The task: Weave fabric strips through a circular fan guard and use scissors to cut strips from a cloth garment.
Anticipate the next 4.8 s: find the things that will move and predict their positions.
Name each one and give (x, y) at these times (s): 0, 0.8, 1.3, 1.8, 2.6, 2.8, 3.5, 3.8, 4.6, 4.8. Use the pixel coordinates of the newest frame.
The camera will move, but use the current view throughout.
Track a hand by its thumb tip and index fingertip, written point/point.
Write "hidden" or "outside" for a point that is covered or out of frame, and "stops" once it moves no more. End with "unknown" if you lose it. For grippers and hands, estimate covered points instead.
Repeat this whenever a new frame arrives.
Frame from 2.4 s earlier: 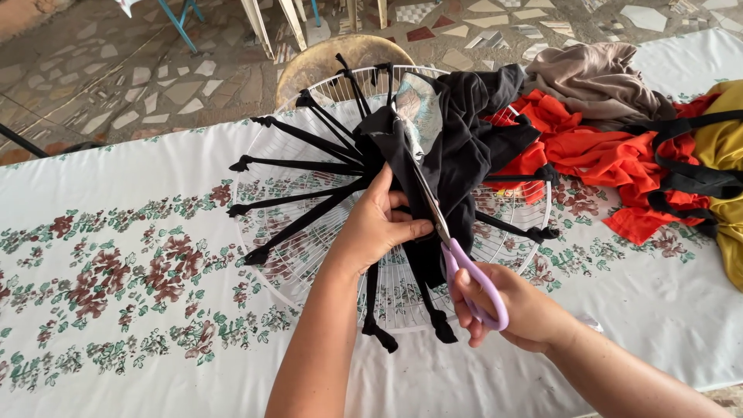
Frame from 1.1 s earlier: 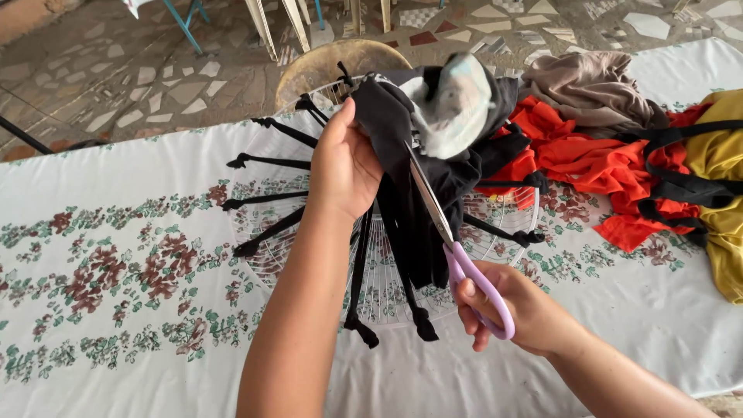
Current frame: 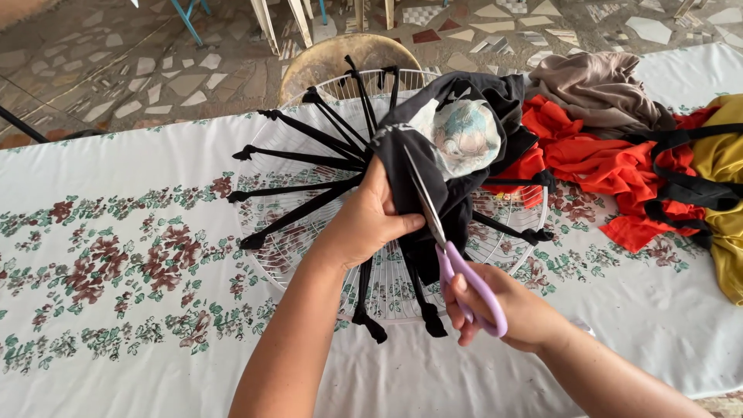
purple-handled scissors: (445, 245) (449, 256) (460, 265) (458, 254) (454, 253) (456, 253) (460, 250) (461, 254) (452, 263) (450, 257)
black printed T-shirt: (450, 157) (451, 159) (447, 160) (459, 161) (456, 160) (456, 162) (462, 164) (460, 161) (431, 150) (432, 151)
left hand: (421, 225)/(409, 142) (385, 132)/(410, 155) (407, 179)/(408, 170) (424, 211)/(422, 183) (406, 165)/(424, 179) (425, 184)/(427, 164) (433, 225)/(437, 171) (391, 137)/(439, 170) (338, 108)/(389, 100) (347, 116)/(394, 107)
right hand: (453, 278)/(448, 298) (454, 296)/(456, 308) (463, 304)/(467, 319) (465, 294)/(465, 311) (457, 289)/(462, 306) (461, 288)/(462, 309) (466, 283)/(458, 303) (463, 291)/(463, 304) (460, 304)/(453, 311) (458, 294)/(450, 306)

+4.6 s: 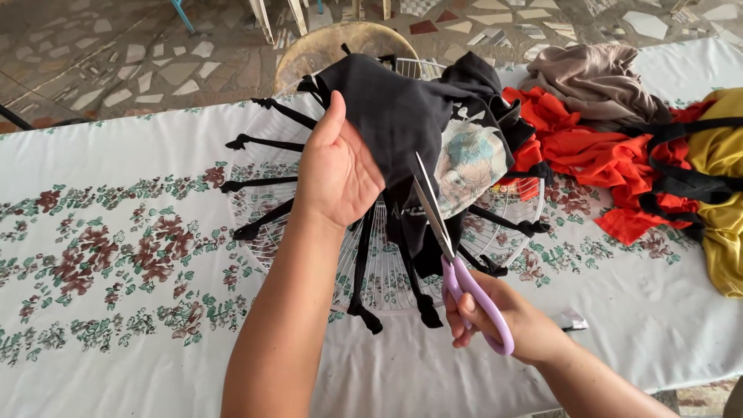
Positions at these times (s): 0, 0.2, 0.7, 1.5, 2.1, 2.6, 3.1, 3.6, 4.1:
purple-handled scissors: (450, 258) (448, 251) (446, 246) (442, 244) (445, 235) (440, 249) (444, 244) stops
black printed T-shirt: (432, 142) (433, 143) (435, 145) (437, 146) (447, 149) stops
left hand: (337, 96)/(389, 89) (345, 105)/(395, 96) (352, 108)/(403, 100) (393, 186)/(392, 103) (412, 216)/(410, 117) (371, 126)/(399, 146) (403, 189)/(408, 152) (383, 149)/(391, 157) (410, 199)/(408, 169)
right hand: (458, 299)/(450, 306) (455, 289)/(447, 301) (460, 283)/(443, 296) (454, 281)/(445, 296) (460, 271)/(446, 292) (444, 286)/(450, 303) (449, 282)/(448, 295) (448, 279)/(453, 296) (451, 275)/(448, 291)

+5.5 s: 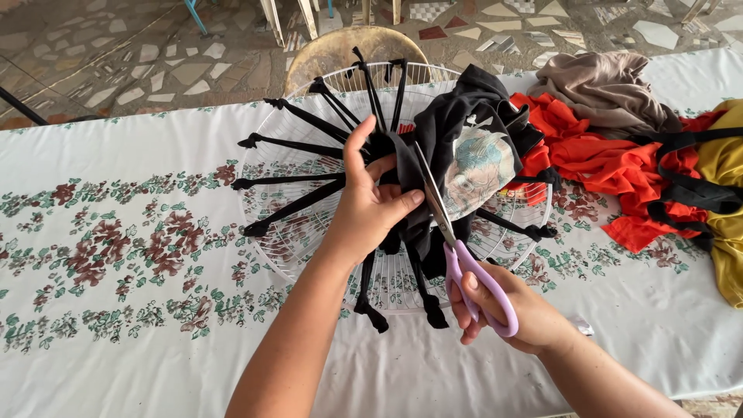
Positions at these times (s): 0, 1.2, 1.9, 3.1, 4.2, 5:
purple-handled scissors: (453, 242) (445, 238) (442, 244) (449, 247) (446, 264) (445, 270)
black printed T-shirt: (459, 157) (458, 158) (454, 162) (453, 163) (439, 168) (438, 172)
left hand: (417, 201)/(370, 123) (418, 240)/(371, 134) (400, 179)/(364, 113) (413, 222)/(356, 119) (386, 153)/(383, 139) (384, 193)/(303, 119)
right hand: (466, 277)/(452, 293) (462, 270)/(450, 294) (444, 285)/(453, 300) (463, 282)/(453, 303) (449, 303)/(457, 318) (446, 310)/(455, 322)

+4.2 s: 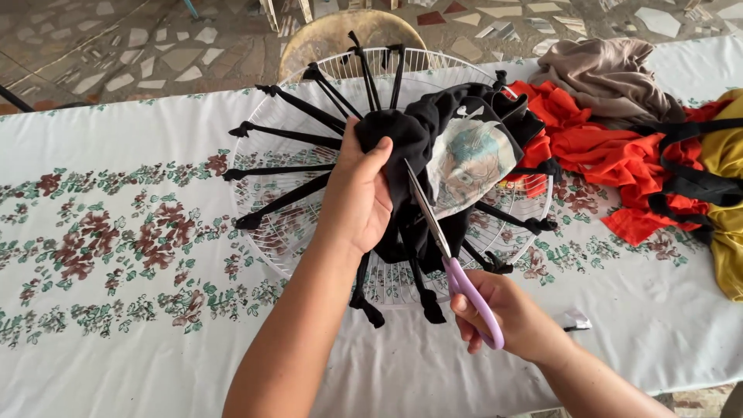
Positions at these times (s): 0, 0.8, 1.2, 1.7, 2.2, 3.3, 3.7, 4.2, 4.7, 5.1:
purple-handled scissors: (448, 258) (447, 264) (444, 257) (445, 252) (445, 252) (450, 253) (449, 252) (461, 259) (461, 256) (464, 249)
black printed T-shirt: (443, 160) (443, 164) (438, 165) (437, 164) (437, 166) (442, 163) (448, 166) (458, 165) stops
left hand: (389, 144)/(385, 129) (386, 185)/(303, 108) (386, 194)/(311, 102) (391, 208)/(340, 105) (388, 213)/(336, 102) (369, 161)/(356, 116) (398, 191)/(350, 118) (416, 200)/(402, 126) (418, 224)/(384, 115) (427, 236)/(377, 123)
right hand: (451, 298)/(459, 313) (448, 305)/(456, 317) (453, 296)/(454, 313) (464, 281)/(459, 308) (460, 288)/(459, 307) (459, 291)/(462, 308) (456, 292)/(463, 308) (468, 299)/(476, 316) (469, 296)/(469, 307) (477, 282)/(473, 305)

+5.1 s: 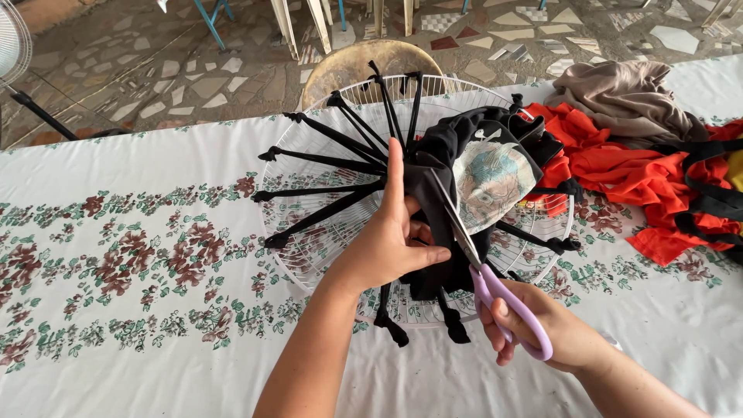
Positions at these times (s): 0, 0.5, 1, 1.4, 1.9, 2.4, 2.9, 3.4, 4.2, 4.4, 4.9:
purple-handled scissors: (478, 267) (477, 268) (471, 281) (469, 277) (474, 269) (470, 273) (475, 267) (482, 279) (480, 293) (477, 298) (514, 271)
black printed T-shirt: (474, 186) (476, 186) (469, 186) (468, 187) (468, 188) (465, 189) (469, 189) (467, 185) (456, 167) (453, 173) (446, 175)
left hand: (442, 255)/(392, 147) (449, 254)/(396, 148) (403, 192)/(389, 149) (378, 197)/(376, 139) (425, 215)/(374, 134) (428, 214)/(361, 131) (446, 236)/(375, 139) (418, 197)/(432, 185) (385, 154)/(370, 197) (406, 213)/(401, 232) (368, 182)/(396, 183)
right hand: (493, 301)/(489, 323) (483, 309)/(491, 327) (476, 319)/(487, 335) (476, 318)/(485, 333) (482, 307)/(486, 324) (478, 312)/(484, 330) (482, 303)/(485, 325) (482, 322)/(492, 331) (494, 334)/(502, 342) (483, 342)/(499, 350) (518, 327)/(530, 321)

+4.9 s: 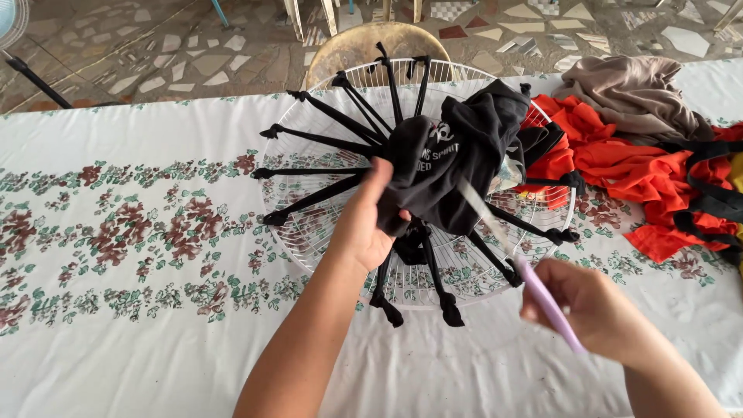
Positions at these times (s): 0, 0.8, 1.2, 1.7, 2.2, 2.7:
purple-handled scissors: (519, 260) (481, 199) (500, 293) (488, 295) (478, 273) (468, 267)
left hand: (379, 162)/(406, 166) (393, 183)/(416, 193) (399, 191)/(417, 184) (392, 177)/(425, 175) (399, 195)/(437, 194) (398, 195)/(433, 195)
right hand: (520, 315)/(533, 310) (492, 233)/(479, 257) (511, 339)/(514, 342) (497, 338)/(500, 343) (489, 314)/(488, 325) (479, 305)/(490, 325)

